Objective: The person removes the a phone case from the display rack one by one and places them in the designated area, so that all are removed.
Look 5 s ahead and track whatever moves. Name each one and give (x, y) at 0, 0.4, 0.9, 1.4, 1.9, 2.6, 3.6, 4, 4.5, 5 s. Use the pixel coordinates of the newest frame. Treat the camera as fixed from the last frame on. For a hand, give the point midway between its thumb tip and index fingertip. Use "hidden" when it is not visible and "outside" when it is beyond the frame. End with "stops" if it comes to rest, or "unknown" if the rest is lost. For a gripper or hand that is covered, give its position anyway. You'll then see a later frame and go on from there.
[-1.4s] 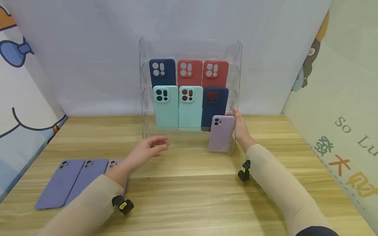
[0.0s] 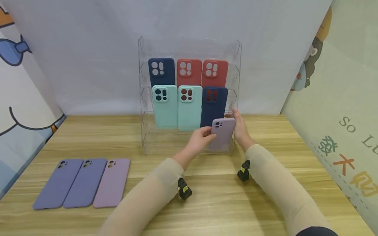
lilac phone case: (222, 134) (218, 132) (205, 136) (196, 150) (187, 156) (172, 162) (146, 172) (140, 178) stops
left hand: (212, 131) (209, 130) (197, 132) (187, 141) (179, 147) (164, 151) (140, 158) (135, 162) (132, 164) (127, 159)

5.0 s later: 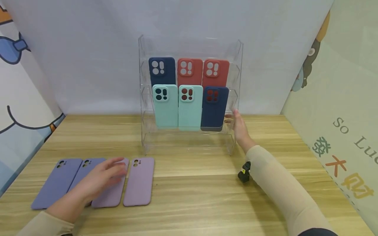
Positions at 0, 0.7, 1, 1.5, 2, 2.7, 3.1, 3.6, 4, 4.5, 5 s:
mint green phone case: (165, 106) (165, 106) (165, 106) (165, 106) (165, 106) (165, 106) (167, 107) (167, 107) (159, 95) (162, 109) (163, 128)
left hand: (126, 159) (155, 171) (152, 171) (147, 148) (149, 118) (155, 104) (156, 103) (158, 105) (151, 96) (152, 106) (152, 122)

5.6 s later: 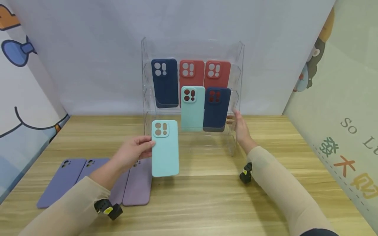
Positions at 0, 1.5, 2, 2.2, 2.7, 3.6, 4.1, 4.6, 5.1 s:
mint green phone case: (165, 148) (163, 174) (162, 178) (162, 179) (162, 180) stops
left hand: (155, 140) (156, 160) (155, 162) (154, 162) (150, 162) (151, 160) (160, 132) (174, 113) (181, 112)

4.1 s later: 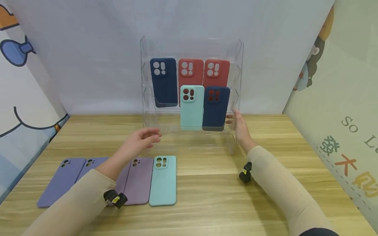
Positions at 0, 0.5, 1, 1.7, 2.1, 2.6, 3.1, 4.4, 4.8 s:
mint green phone case: (192, 108) (192, 108) (192, 108) (194, 110) (186, 102) (183, 115) (185, 133) (186, 173) (186, 178)
left hand: (159, 132) (173, 113) (181, 111) (182, 114) (176, 112) (173, 123) (174, 139) (173, 172) (175, 176)

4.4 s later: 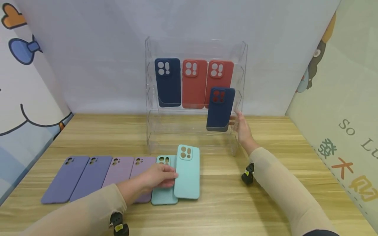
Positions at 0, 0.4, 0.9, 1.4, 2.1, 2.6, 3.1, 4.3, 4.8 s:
mint green phone case: (188, 172) (188, 177) (190, 178) stops
navy blue phone case: (220, 109) (220, 109) (220, 109) (220, 109) (220, 109) (220, 109) (218, 110) (223, 118) (224, 142)
left hand: (176, 171) (178, 175) (176, 173) (173, 165) (147, 106) (150, 104) (151, 107) stops
right hand: (232, 111) (232, 111) (232, 111) (232, 111) (235, 110) (231, 105) (224, 107) (229, 117) (230, 137)

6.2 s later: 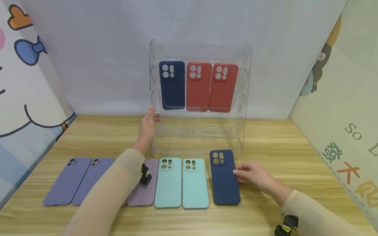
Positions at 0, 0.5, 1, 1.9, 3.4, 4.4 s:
navy blue phone case: (224, 177) (221, 179) (220, 180) (219, 183) stops
navy blue phone case: (172, 85) (172, 85) (172, 85) (172, 85) (172, 85) (161, 87)
right hand: (228, 168) (225, 170) (224, 172) (220, 162) (182, 90) (172, 92)

